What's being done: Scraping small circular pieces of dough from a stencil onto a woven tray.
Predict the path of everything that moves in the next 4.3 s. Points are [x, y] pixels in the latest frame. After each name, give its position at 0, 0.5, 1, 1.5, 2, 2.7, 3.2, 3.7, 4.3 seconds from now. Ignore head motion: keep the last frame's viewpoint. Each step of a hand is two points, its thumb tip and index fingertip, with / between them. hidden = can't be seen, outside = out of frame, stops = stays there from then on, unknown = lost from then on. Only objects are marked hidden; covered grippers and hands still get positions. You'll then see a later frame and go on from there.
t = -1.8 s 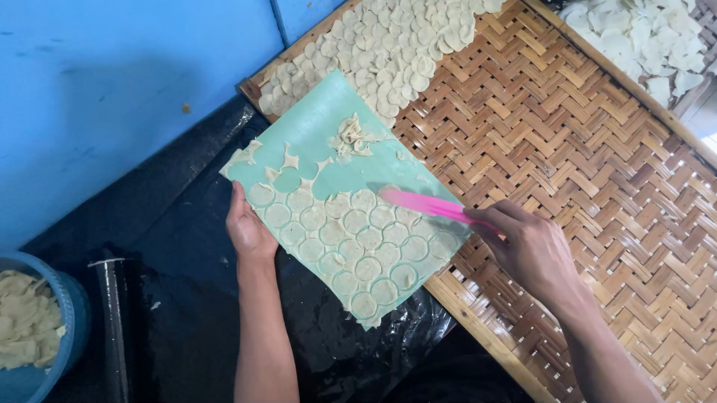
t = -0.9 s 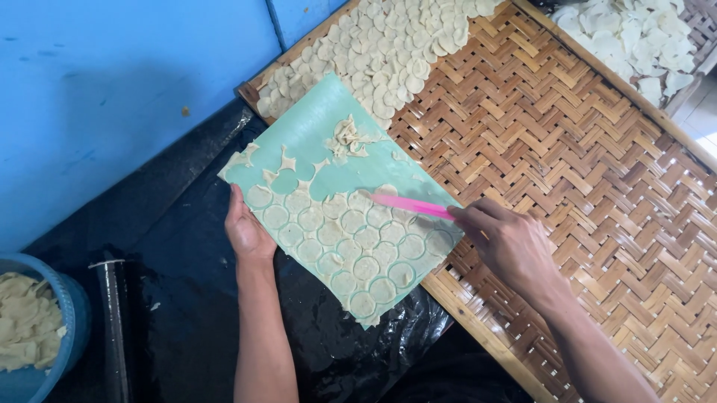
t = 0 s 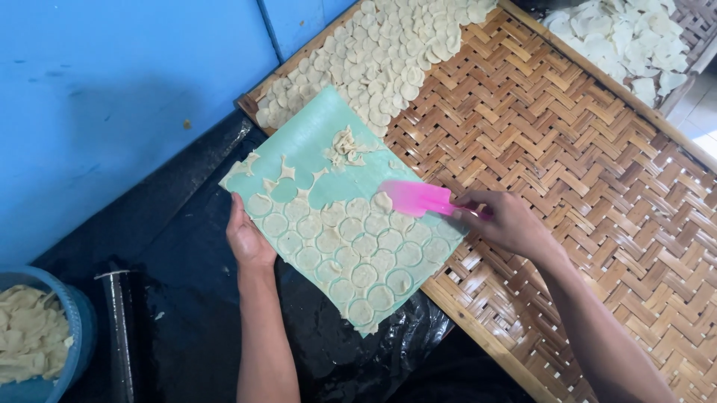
pink spatula: [434, 200] [446, 163] [486, 57] [489, 39] [468, 147] [466, 213] [448, 220] [453, 194] [452, 204]
small round dough piece: [382, 204] [400, 145] [458, 31] [459, 21] hidden hidden hidden hidden hidden
small round dough piece: [402, 221] [402, 221] [402, 221] [402, 221] [402, 221] [402, 221] [400, 221] [404, 189] [404, 193]
right hand: [457, 213]/[456, 203] [469, 189]/[466, 188] [495, 81]/[496, 78] [502, 62]/[508, 49] [493, 174]/[492, 159] [493, 235]/[494, 221] [479, 234]/[475, 227] [477, 215]/[477, 204] [480, 224]/[478, 209]

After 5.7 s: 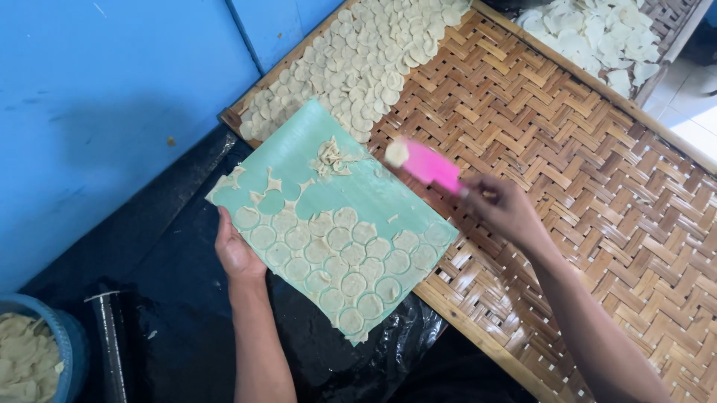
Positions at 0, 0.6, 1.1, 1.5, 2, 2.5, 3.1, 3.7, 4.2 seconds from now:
mint green plastic sheet: [330, 218] [333, 220] [329, 225] [292, 275] [160, 390] [266, 314] [255, 306] [263, 303] [268, 312]
pink spatula: [441, 172] [443, 86] [452, 93] [421, 180] [426, 241] [407, 268] [372, 292] [367, 275] [366, 268]
small round dough piece: [397, 153] [407, 70] hidden hidden hidden hidden hidden hidden hidden
left hand: [220, 208]/[241, 186] [223, 208]/[245, 185] [218, 216]/[234, 193] [167, 320]/[182, 278] outside outside [187, 281]/[169, 273] [180, 276]/[183, 297] [171, 295]/[190, 307]
right hand: [461, 197]/[458, 193] [453, 108]/[458, 100] [470, 124]/[471, 110] [452, 207]/[447, 188] [463, 272]/[453, 250] [442, 300]/[431, 279] [405, 321]/[396, 302] [373, 311]/[375, 303] [373, 297]/[373, 295]

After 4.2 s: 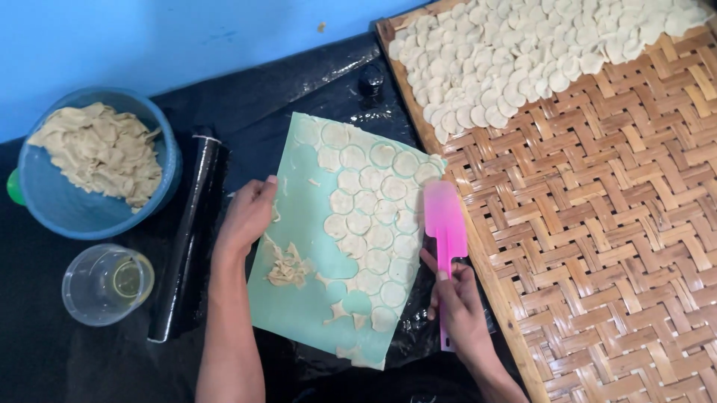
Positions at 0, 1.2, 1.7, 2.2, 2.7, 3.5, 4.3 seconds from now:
pink spatula: [446, 244] [398, 239] [388, 243] [386, 246] [383, 244] [378, 232] [381, 237]
left hand: [271, 179]/[278, 198] [229, 205]/[269, 190] [226, 206]/[266, 189] stops
right hand: [441, 273]/[439, 271] [425, 274]/[424, 252] [413, 278]/[409, 250] [413, 282]/[405, 250] [408, 277]/[402, 247] [402, 260]/[397, 234] [404, 264]/[400, 238]

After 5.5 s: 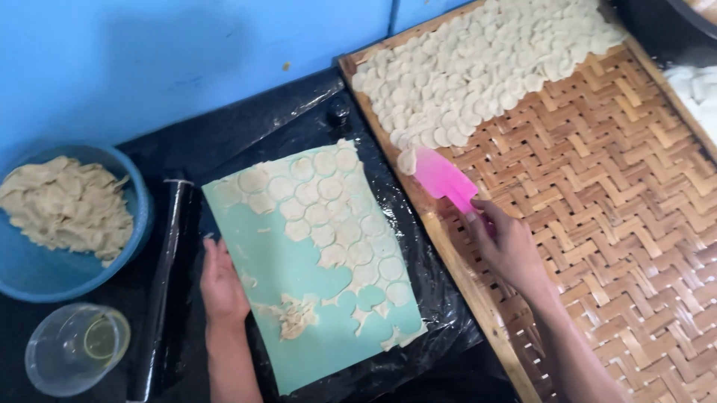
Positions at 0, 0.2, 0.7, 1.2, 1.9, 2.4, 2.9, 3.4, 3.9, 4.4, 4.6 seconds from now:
pink spatula: [455, 188] [460, 185] [465, 175] [360, 234] [349, 235] [378, 223] [461, 182] [468, 165] [386, 238] [368, 256] [365, 254]
small round dough piece: [297, 229] [297, 229] [297, 229] [297, 229] [293, 228] [327, 208] [420, 153] stops
left hand: [205, 240]/[242, 222] [204, 240]/[242, 222] [205, 240]/[241, 222] [203, 238]/[242, 218] [204, 238]/[243, 219] [204, 240]/[241, 221] [204, 238]/[242, 218] [219, 236]/[241, 219] [216, 221]/[239, 204] stops
right hand: [469, 217]/[473, 206] [479, 212]/[482, 201] [481, 211]/[481, 188] [387, 263]/[383, 242] [372, 255]/[367, 238] [405, 255]/[396, 242] [472, 208]/[474, 198] [485, 205]/[486, 184] [409, 269]/[408, 249] [397, 283]/[391, 258] [394, 283]/[385, 255]

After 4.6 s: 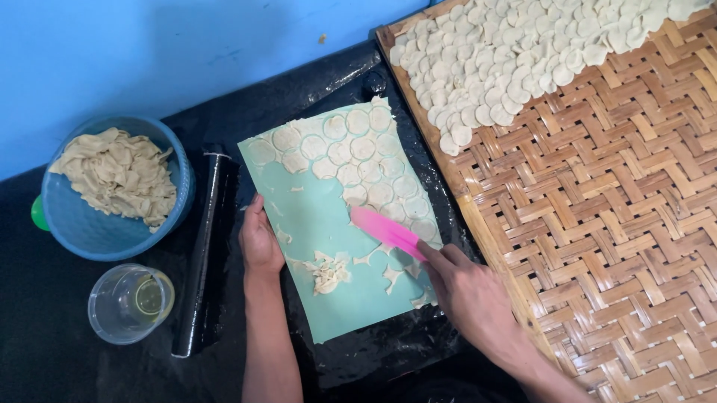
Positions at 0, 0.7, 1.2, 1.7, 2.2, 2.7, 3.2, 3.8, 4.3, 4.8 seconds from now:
pink spatula: [400, 237] [379, 263] [423, 229] [423, 227] [423, 226] [413, 234] [417, 221] [416, 222] [427, 215] [525, 162]
small round dough piece: [365, 215] [365, 215] [365, 215] [365, 215] [365, 215] [365, 215] [365, 215] [366, 219] [379, 199] [494, 131]
right hand: [427, 269]/[420, 240] [414, 288]/[404, 266] [450, 269]/[444, 239] [444, 261]/[443, 231] [447, 261]/[444, 233] [443, 264]/[436, 236] [441, 254]/[438, 231] [441, 248]/[439, 226] [455, 248]/[451, 233] [537, 197]/[543, 179]

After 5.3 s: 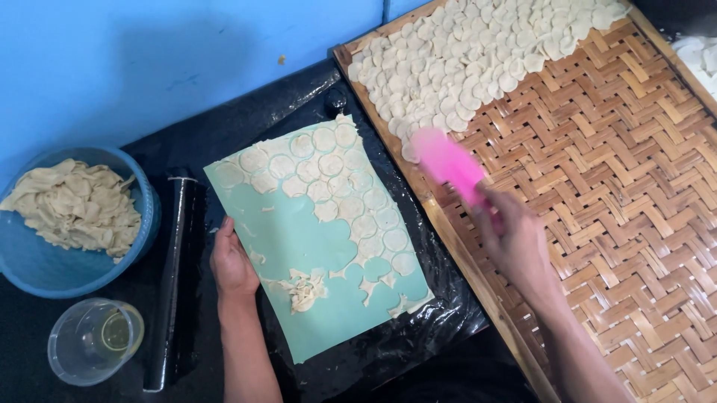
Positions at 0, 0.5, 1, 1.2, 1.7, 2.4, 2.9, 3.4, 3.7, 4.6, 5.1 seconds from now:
pink spatula: [462, 176] [384, 216] [379, 217] [378, 218] [385, 222] [466, 181] [461, 193] [410, 239] [403, 243] [383, 254] [379, 276]
small round dough piece: [326, 210] [326, 210] [326, 210] [327, 212] [332, 212] [420, 158] stops
right hand: [486, 207]/[485, 186] [407, 245]/[405, 225] [400, 242]/[396, 223] [400, 240]/[396, 222] [419, 250]/[409, 236] [488, 211]/[490, 197] [486, 228]/[484, 206] [443, 267]/[438, 247] [433, 268]/[423, 245] [410, 279]/[403, 253] [412, 301]/[398, 274]

